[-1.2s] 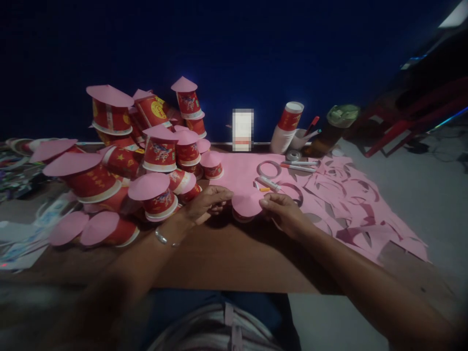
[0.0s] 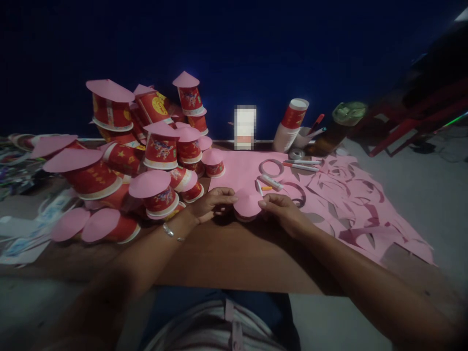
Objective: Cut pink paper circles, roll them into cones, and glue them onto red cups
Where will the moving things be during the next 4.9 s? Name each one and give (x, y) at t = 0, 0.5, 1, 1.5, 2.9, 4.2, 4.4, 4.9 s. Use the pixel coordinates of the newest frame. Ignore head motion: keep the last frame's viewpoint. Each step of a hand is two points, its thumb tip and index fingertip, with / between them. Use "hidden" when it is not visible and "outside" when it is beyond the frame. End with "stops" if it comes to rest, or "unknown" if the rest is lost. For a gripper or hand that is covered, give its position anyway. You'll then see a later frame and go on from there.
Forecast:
left hand: (239, 200)/(231, 202) (239, 201)/(230, 201) (237, 192)/(227, 203) (247, 192)/(236, 199) (247, 207)/(240, 188) (244, 208)/(240, 193) (244, 204)/(241, 194) (244, 198)/(239, 196)

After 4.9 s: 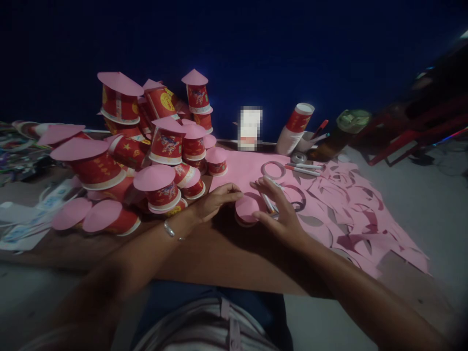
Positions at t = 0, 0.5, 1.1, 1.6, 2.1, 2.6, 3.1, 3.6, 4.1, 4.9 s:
left hand: (246, 197)/(240, 195) (247, 195)/(238, 197) (251, 191)/(241, 196) (248, 192)/(239, 196) (249, 194)/(238, 198) (241, 212)/(243, 194) (254, 227)/(247, 202) (255, 229)/(247, 202) (251, 229)/(246, 203) (237, 215)/(246, 197)
right hand: (254, 212)/(263, 176) (258, 201)/(263, 178) (259, 201)/(266, 176) (252, 212)/(261, 181) (251, 214)/(261, 179) (254, 214)/(260, 181) (246, 217)/(251, 182) (243, 217)/(250, 182) (241, 218)/(248, 181) (241, 218)/(246, 184)

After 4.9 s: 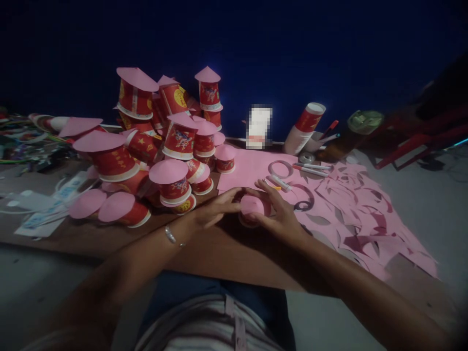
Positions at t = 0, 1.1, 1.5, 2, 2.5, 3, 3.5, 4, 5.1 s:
pink paper cone: (252, 206) (253, 205) (252, 206) (252, 207) (251, 207) (253, 207) (254, 209) (253, 209) (269, 184)
red paper cup: (249, 221) (250, 223) (249, 223) (249, 224) (250, 224) (251, 224) (251, 224) (251, 224) (256, 199)
left hand: (248, 211)/(255, 193) (252, 213)/(257, 194) (252, 197)/(254, 194) (252, 195)/(252, 193) (252, 194)/(253, 193) (252, 195)/(252, 195) (252, 196)/(252, 194) (250, 197)/(249, 193) (235, 190)/(230, 201)
right hand: (250, 214)/(255, 181) (249, 214)/(255, 181) (249, 214)/(255, 180) (249, 215)/(256, 179) (251, 215)/(259, 177) (260, 207)/(265, 176) (265, 195)/(264, 174) (265, 201)/(266, 177) (259, 204)/(264, 181)

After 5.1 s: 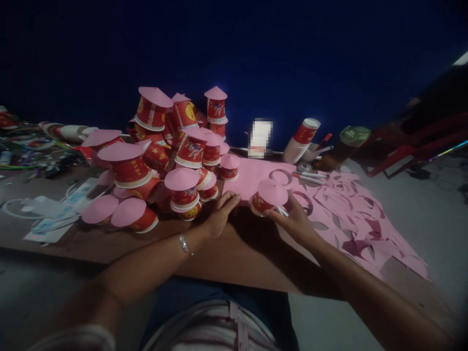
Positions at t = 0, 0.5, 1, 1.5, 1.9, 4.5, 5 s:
pink paper cone: (273, 191) (248, 175) (231, 176) (241, 177) (249, 203) (170, 120) (170, 120)
red paper cup: (262, 205) (243, 189) (229, 193) (236, 191) (238, 219) (169, 140) (169, 140)
pink paper sheet: (253, 177) (253, 177) (253, 177) (253, 177) (253, 177) (253, 177) (263, 181)
left hand: (241, 196)/(236, 206) (259, 236)/(243, 237) (259, 238)/(243, 238) (260, 238)/(244, 238) (239, 232)/(223, 201) (239, 203)/(247, 202) (235, 198)/(236, 200)
right hand: (264, 209)/(268, 188) (241, 190)/(249, 177) (229, 191)/(235, 181) (237, 192)/(244, 182) (244, 223)/(249, 199) (270, 197)/(266, 185) (262, 201)/(258, 198)

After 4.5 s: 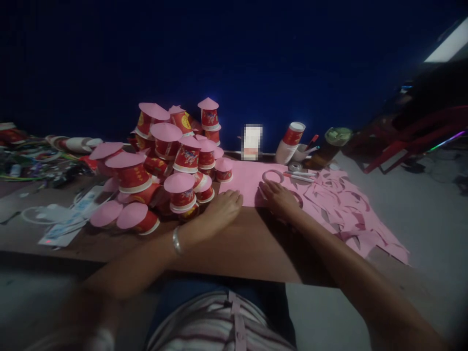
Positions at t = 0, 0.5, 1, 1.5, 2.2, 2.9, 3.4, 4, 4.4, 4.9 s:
pink paper sheet: (252, 183) (252, 181) (252, 181) (254, 183) (257, 190) (260, 195) (256, 194) (260, 193) stops
roll of tape: (273, 177) (273, 177) (273, 177) (273, 177) (273, 177) (273, 177) (273, 177) (285, 186) (291, 185) (295, 184)
dark-handled scissors: (284, 209) (284, 209) (284, 209) (284, 209) (284, 209) hidden hidden (296, 230) (302, 228) (303, 218)
left hand: (233, 202)/(240, 202) (230, 198)/(231, 200) (229, 187)/(233, 181) (228, 188)/(231, 185) (228, 189)/(231, 188) (230, 208)/(240, 204) (231, 213)/(240, 213) (230, 213)/(239, 212) (224, 214)/(238, 213) (220, 206)/(225, 206)
right hand: (263, 196)/(259, 185) (255, 200)/(252, 198) (248, 203)/(246, 202) (255, 206)/(253, 207) (266, 214)/(265, 217) (282, 212)/(274, 202) (274, 206)/(268, 194) (288, 207)/(282, 199) (295, 199)/(291, 194) (297, 199)/(291, 192)

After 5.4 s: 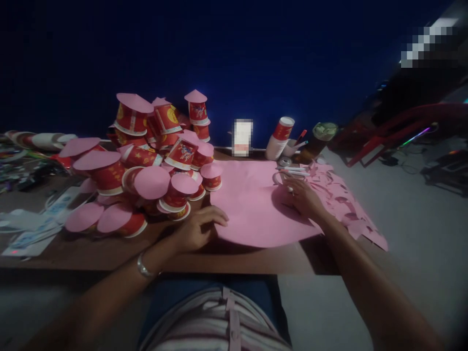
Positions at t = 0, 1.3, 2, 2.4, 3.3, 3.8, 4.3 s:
pink paper cone: (152, 182) (152, 182) (118, 114) hidden hidden hidden hidden
red paper cup: (133, 182) (133, 182) (123, 139) (158, 138) stops
pink paper sheet: (262, 214) (252, 218) (256, 216) stops
left hand: (216, 227)/(226, 229) (178, 258)/(180, 251) (136, 147)/(82, 111) (205, 206)/(204, 196) (237, 253)/(241, 219) (237, 249)/(241, 216) (238, 247)/(241, 218)
right hand: (287, 193)/(280, 183) (220, 227)/(213, 223) (236, 228)/(230, 225) (260, 227)/(252, 222) (288, 201)/(280, 192) (299, 198)/(297, 194) (305, 207)/(301, 204)

